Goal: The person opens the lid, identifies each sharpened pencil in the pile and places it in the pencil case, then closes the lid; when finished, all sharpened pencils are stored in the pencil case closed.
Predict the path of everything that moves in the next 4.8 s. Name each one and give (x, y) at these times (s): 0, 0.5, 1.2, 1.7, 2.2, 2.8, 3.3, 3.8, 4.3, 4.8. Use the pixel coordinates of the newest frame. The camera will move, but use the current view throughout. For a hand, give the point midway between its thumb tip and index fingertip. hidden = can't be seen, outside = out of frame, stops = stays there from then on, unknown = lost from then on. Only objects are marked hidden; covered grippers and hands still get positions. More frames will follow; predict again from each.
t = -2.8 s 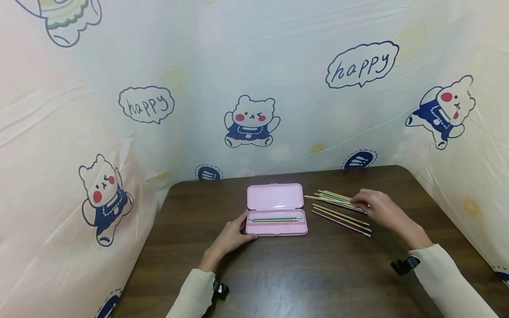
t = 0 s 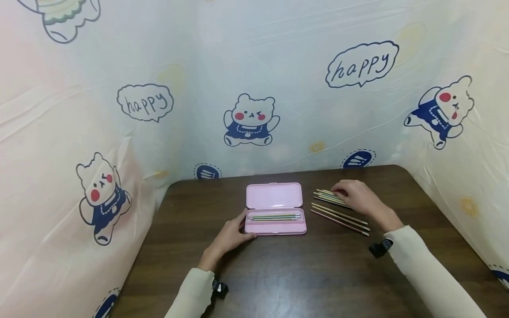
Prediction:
yellow-green striped pencil: hidden (341, 200) (341, 200) (341, 200) (340, 199) (320, 194) (293, 199) (278, 210) (276, 214) (276, 214)
right hand: (327, 194) (352, 200) (355, 211) (355, 211) (355, 205) (333, 198) (306, 199) (288, 207) (284, 214) (284, 214)

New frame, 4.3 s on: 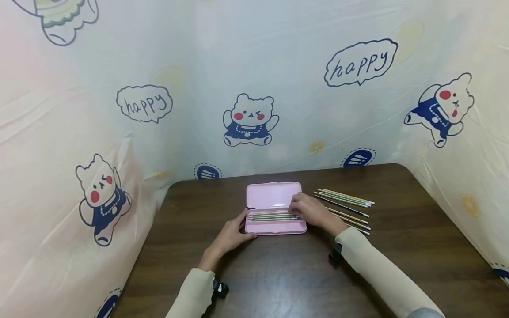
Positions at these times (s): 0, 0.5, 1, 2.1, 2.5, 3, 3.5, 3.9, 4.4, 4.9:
blue striped pencil: (344, 199) (344, 199) (344, 199) (344, 199) (344, 199) (344, 199) (344, 199) (343, 195) (327, 191) (295, 194)
right hand: (284, 213) (284, 214) (299, 201) (357, 204) (358, 205) (356, 207) (356, 207) (353, 204) (338, 196) (306, 196)

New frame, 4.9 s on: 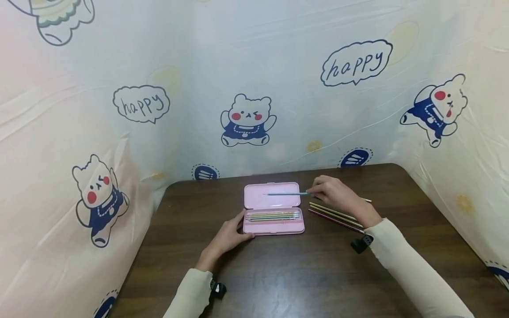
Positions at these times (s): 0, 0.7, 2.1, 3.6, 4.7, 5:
blue striped pencil: (293, 193) (277, 209) (273, 211) stops
right hand: (304, 196) (283, 208) (297, 198) (358, 199) stops

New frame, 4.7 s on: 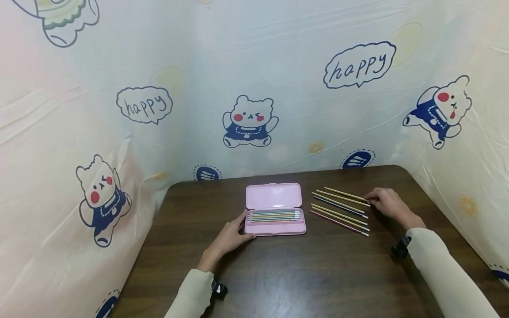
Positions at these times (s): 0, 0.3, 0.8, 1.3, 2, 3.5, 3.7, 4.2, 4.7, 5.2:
pink pencil case with hinged lid: (274, 208) (274, 208) (274, 208) (274, 208) (274, 208) (274, 208) (274, 208) (275, 208) (275, 211) (276, 219)
yellow striped pencil: (348, 194) (345, 191) (327, 187) (300, 191) (278, 207) (275, 215) (275, 215) (275, 215) hidden hidden
right hand: (361, 201) (359, 197) (341, 191) (315, 193) (288, 206) (284, 199) (282, 188) (275, 186) (272, 194) (263, 225)

